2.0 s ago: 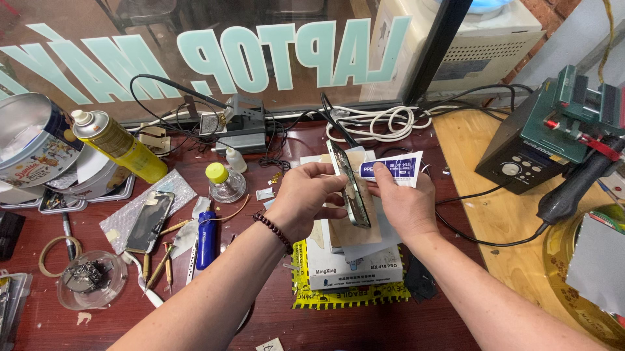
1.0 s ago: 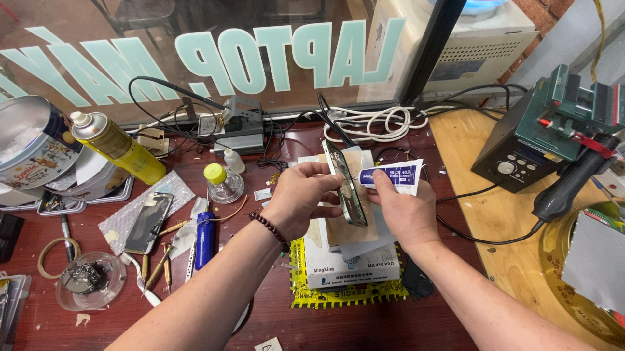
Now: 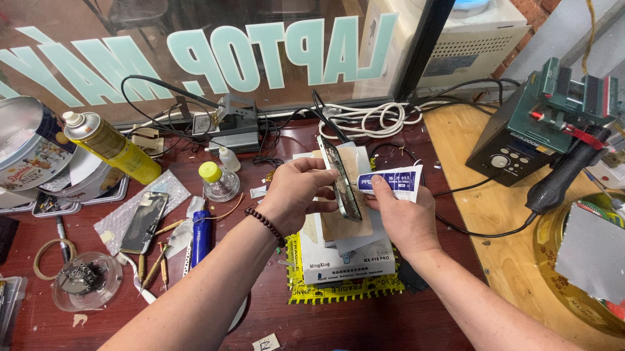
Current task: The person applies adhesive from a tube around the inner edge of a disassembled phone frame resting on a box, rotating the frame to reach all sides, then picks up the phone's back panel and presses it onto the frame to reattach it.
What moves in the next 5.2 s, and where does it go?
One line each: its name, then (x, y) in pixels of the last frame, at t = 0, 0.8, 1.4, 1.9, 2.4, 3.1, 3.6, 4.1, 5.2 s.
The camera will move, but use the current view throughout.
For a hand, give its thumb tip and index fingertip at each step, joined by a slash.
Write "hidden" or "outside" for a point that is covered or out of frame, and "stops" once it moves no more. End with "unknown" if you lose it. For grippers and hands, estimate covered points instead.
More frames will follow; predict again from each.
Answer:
blue and white adhesive tube: (389, 182) (392, 190) (392, 194) (394, 197) (395, 201) (396, 205) (399, 209) (400, 215) (401, 197)
right hand: (374, 182)/(367, 187) (378, 189)/(371, 191) (380, 191)/(372, 194) (381, 195)/(374, 196) (384, 198)/(376, 199) (386, 202)/(378, 204) (388, 208)/(381, 210) (390, 213)/(383, 216) (388, 193)/(381, 194)

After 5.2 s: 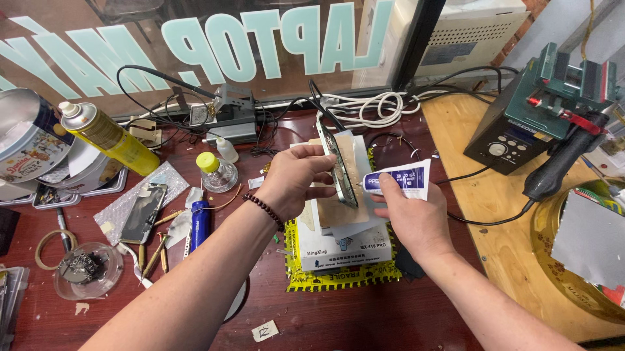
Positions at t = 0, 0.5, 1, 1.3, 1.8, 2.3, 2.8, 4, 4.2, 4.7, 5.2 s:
disassembled phone frame: (336, 163) (336, 161) (336, 162) (336, 162) (336, 161) (337, 161) (331, 171) (299, 142) (299, 144) (300, 149) (301, 154)
blue and white adhesive tube: (395, 181) (391, 188) (390, 188) (390, 192) (390, 196) (390, 198) (441, 167) (427, 165) (426, 163) (391, 146) (376, 149)
right hand: (383, 178)/(376, 180) (380, 186)/(373, 187) (381, 186)/(373, 187) (381, 189)/(374, 191) (383, 193)/(375, 197) (383, 197)/(378, 201) (426, 164)/(415, 164) (418, 152)/(404, 153) (416, 149)/(401, 151) (370, 144)/(368, 144) (359, 145)/(355, 152)

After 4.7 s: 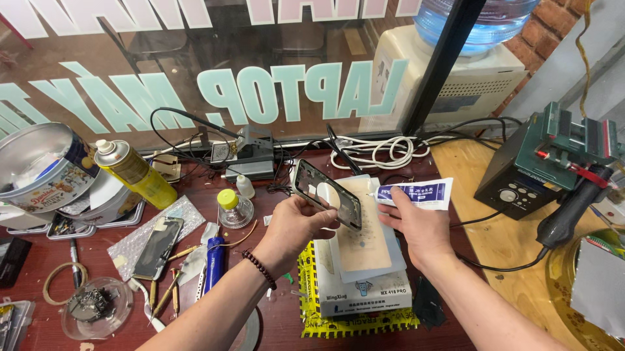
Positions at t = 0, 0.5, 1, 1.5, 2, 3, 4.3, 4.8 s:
disassembled phone frame: (327, 194) (329, 199) (329, 200) (330, 198) (332, 201) (337, 206) stops
blue and white adhesive tube: (414, 194) (400, 197) (398, 197) (398, 198) (398, 197) (398, 205) (403, 216) (404, 222)
right hand: (394, 191)/(391, 190) (384, 193)/(379, 199) (383, 194)/(377, 200) (383, 196)/(378, 201) (383, 194)/(378, 199) (386, 200)/(380, 203) (393, 213)/(385, 214) (394, 217)/(386, 218)

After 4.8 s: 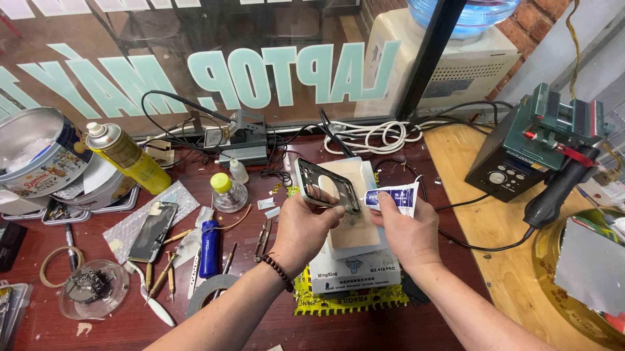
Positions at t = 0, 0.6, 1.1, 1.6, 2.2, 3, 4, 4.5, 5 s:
disassembled phone frame: (327, 185) (327, 187) (326, 187) (326, 185) (335, 196) (335, 202) (343, 223) (345, 206) (340, 201)
blue and white adhesive tube: (392, 199) (393, 205) (393, 198) (447, 184) (452, 186) (453, 191) (449, 187) (448, 177) (387, 161)
left hand: (342, 209)/(336, 209) (343, 209)/(337, 210) (342, 210)/(337, 211) (334, 202)/(332, 202) (359, 214)/(362, 218) (328, 199)/(329, 195) (332, 196)/(341, 209) (330, 186)/(339, 195) (322, 188)/(328, 191)
right hand: (382, 194)/(374, 196) (385, 201)/(378, 202) (386, 197)/(379, 203) (429, 180)/(426, 180) (434, 178)/(425, 180) (438, 183)/(427, 185) (433, 180)/(425, 181) (431, 169)/(422, 171) (372, 157)/(368, 160)

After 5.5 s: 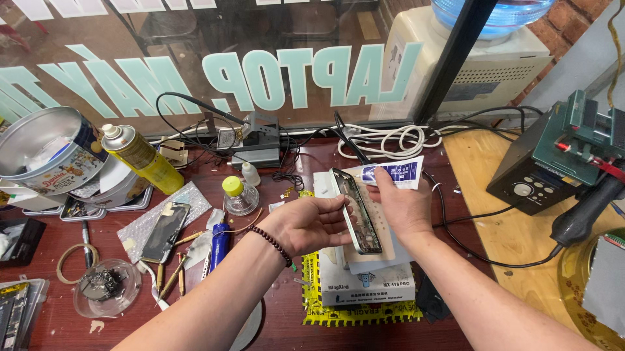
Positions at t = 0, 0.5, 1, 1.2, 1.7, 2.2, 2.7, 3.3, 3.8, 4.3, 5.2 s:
blue and white adhesive tube: (393, 174) (391, 174) (389, 175) (389, 176) (389, 179) (389, 181) (390, 184) (394, 191) (397, 196) (401, 205) (405, 214)
right hand: (377, 169)/(372, 173) (377, 170)/(371, 174) (377, 172)/(372, 175) (378, 173)/(372, 175) (379, 174)/(374, 177) (379, 178)/(374, 180) (380, 180)/(376, 182) (385, 188)/(379, 190) (386, 193)/(379, 195) (391, 200)/(384, 200) (395, 210)/(388, 212)

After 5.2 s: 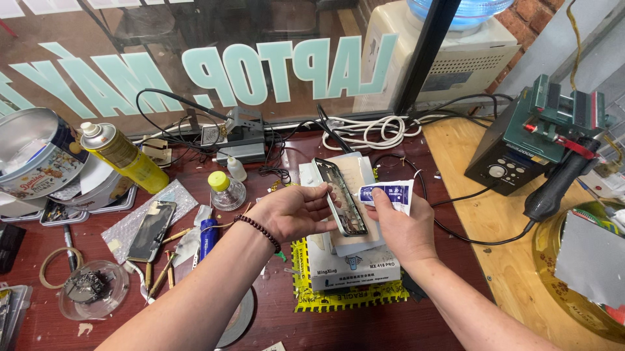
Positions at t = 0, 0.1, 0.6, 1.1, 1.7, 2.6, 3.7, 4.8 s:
disassembled phone frame: (339, 197) (339, 197) (340, 197) (340, 196) (340, 197) (341, 196) (320, 155) (321, 156)
blue and white adhesive tube: (386, 195) (386, 197) (393, 205) (397, 214) (400, 217) (404, 208) (380, 162) (378, 163)
left hand: (324, 185)/(330, 188) (324, 184)/(330, 188) (324, 184)/(330, 188) (325, 185)/(330, 187) (325, 184)/(331, 188) (324, 184)/(331, 187) (323, 167)/(325, 172) (326, 167)/(329, 172)
right hand: (376, 191)/(370, 195) (378, 193)/(371, 196) (383, 202)/(375, 203) (388, 211)/(380, 213) (390, 217)/(384, 222) (394, 214)/(393, 223) (365, 159)/(360, 164) (368, 161)/(362, 166)

